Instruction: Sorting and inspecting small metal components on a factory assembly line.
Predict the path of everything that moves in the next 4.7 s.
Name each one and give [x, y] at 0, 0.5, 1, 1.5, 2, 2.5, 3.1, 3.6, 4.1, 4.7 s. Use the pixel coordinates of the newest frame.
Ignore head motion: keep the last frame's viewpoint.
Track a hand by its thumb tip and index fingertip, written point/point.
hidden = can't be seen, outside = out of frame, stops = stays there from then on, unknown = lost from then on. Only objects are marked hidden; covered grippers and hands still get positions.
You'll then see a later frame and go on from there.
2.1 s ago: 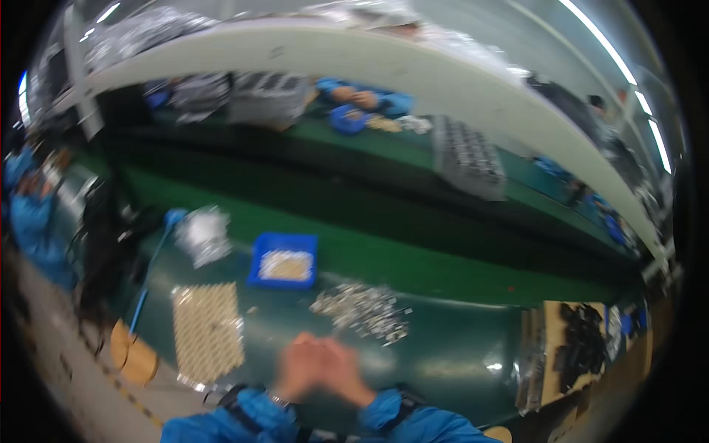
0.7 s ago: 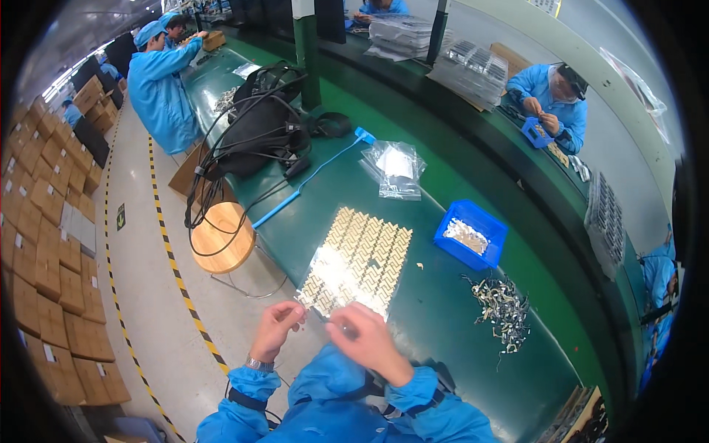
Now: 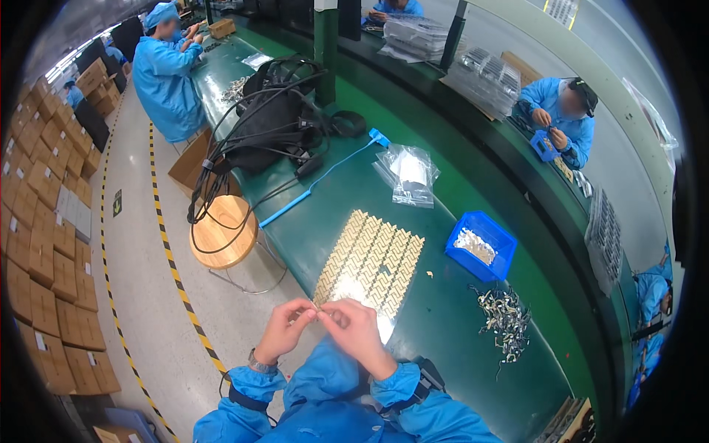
clear sheet of tan adhesive pieces: [370, 269] [371, 267] [365, 269] [363, 264] [358, 255] [365, 265] stops
small black plastic component: hidden hidden hidden hidden [456, 315] hidden hidden [544, 339] [538, 324] hidden
left hand: [313, 313]/[317, 312] [315, 311]/[317, 311] [306, 312]/[301, 303] [338, 335]/[338, 322] [331, 320]/[348, 302] [482, 316]/[481, 313] [517, 342]/[503, 345] [515, 335]/[494, 341] [512, 332]/[491, 342] [504, 344]/[483, 355]
right hand: [322, 315]/[324, 307] [326, 308]/[329, 305] [331, 300]/[331, 298] [353, 269]/[344, 268] [460, 321]/[455, 316] [494, 338]/[494, 336] [531, 339]/[530, 337] [542, 342]/[538, 340] [536, 330]/[534, 329] [513, 362]/[515, 361]

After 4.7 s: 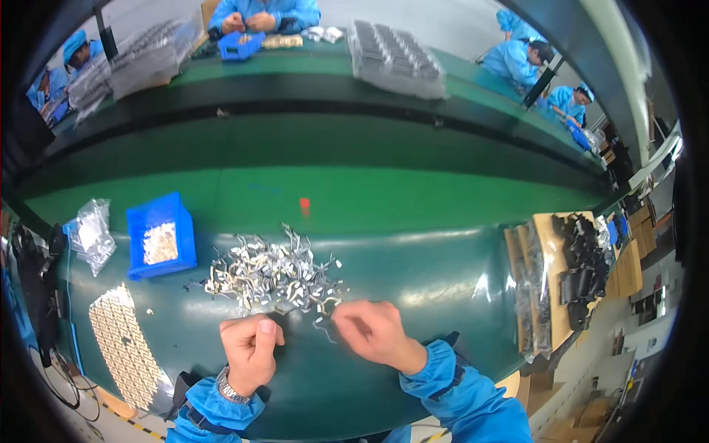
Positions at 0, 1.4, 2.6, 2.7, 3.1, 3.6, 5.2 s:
small black plastic component: hidden [326, 341] [320, 337] [320, 336] [321, 337] [317, 331] [327, 313]
left hand: [274, 318]/[280, 339] [318, 342]/[318, 336] [313, 341]/[317, 333] [314, 341]/[317, 333] [314, 341]/[317, 335] [307, 336]/[309, 329] [314, 325]/[318, 320]
right hand: [338, 308]/[339, 305] [327, 346]/[331, 339] [324, 341]/[325, 331] [323, 340]/[326, 330] [327, 338]/[328, 330] [339, 320]/[340, 314] [352, 308]/[351, 321]

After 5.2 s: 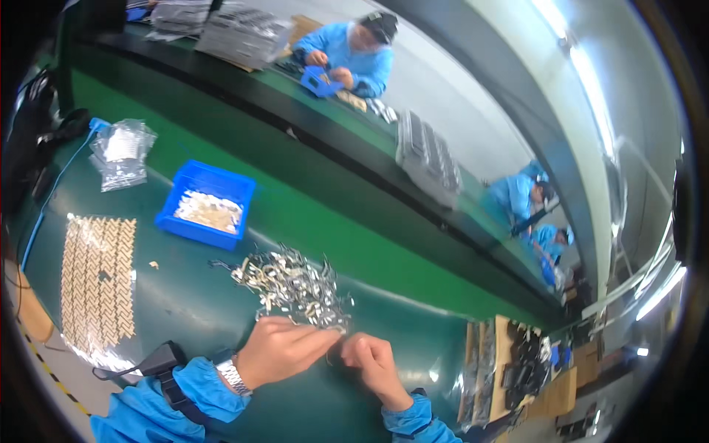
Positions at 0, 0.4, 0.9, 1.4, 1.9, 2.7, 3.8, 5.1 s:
small black plastic component: [342, 333] [335, 352] [330, 360] [337, 366] [339, 377] hidden [315, 352] [347, 339]
left hand: [324, 341]/[334, 336] [313, 356]/[333, 355] [310, 355]/[332, 357] [332, 370]/[330, 365] [340, 386]/[335, 369] [340, 384]/[331, 372] [311, 354]/[310, 352] [199, 183]/[200, 183]
right hand: [355, 338]/[345, 350] [350, 365]/[336, 367] [333, 370]/[323, 370] [336, 372]/[344, 366] [336, 377]/[340, 369] [334, 376]/[342, 367] [320, 358]/[328, 356] [341, 346]/[346, 342]

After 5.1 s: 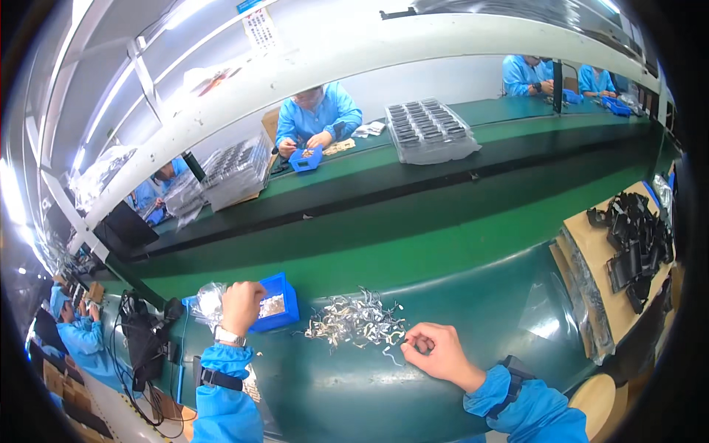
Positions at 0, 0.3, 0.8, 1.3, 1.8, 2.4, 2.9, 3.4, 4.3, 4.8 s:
empty clear plastic film: [545, 310] [545, 310] [545, 310] [545, 310] [545, 310] [562, 305] [608, 233] [643, 232] [633, 222] [633, 222]
small black plastic component: [408, 340] [407, 340] [406, 349] [393, 359] [371, 347] [382, 348] hidden hidden [387, 345] [391, 344]
left hand: [260, 294]/[261, 294] [296, 310]/[285, 312] [386, 357]/[383, 354] [387, 364]/[384, 360] [365, 352]/[363, 351] [375, 352]/[371, 353] [368, 348]/[366, 346] [368, 347]/[368, 347] [381, 349]/[379, 348] [385, 353]/[381, 348]
right hand: [404, 348]/[409, 343] [404, 348]/[409, 342] [406, 354]/[411, 349] [399, 364]/[403, 356] [460, 341]/[469, 313] [576, 306]/[590, 297] [638, 202]/[634, 207] [666, 223]/[665, 235] [399, 343]/[399, 341] [396, 348]/[399, 342]

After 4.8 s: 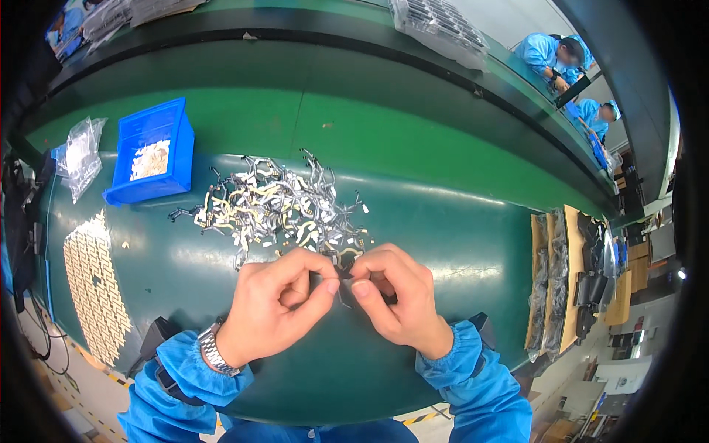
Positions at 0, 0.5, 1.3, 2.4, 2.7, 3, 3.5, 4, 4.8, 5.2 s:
small black plastic component: [343, 275] [346, 273] [366, 253] [457, 200] [455, 261] [435, 296] [438, 248] [436, 233] [434, 231] [432, 229]
left hand: [330, 287]/[326, 279] [331, 285]/[332, 274] [320, 277]/[320, 259] [322, 280]/[330, 268] [350, 331]/[353, 259] [387, 350]/[414, 304] [373, 341]/[403, 284] [378, 336]/[400, 284] [381, 327]/[403, 278] [377, 326]/[400, 280]
right hand: [351, 283]/[356, 273] [353, 275]/[362, 268] [369, 257]/[371, 257] [375, 272]/[447, 193] [345, 359]/[458, 240] [358, 380]/[420, 282] [362, 356]/[392, 234] [366, 345]/[412, 221] unknown

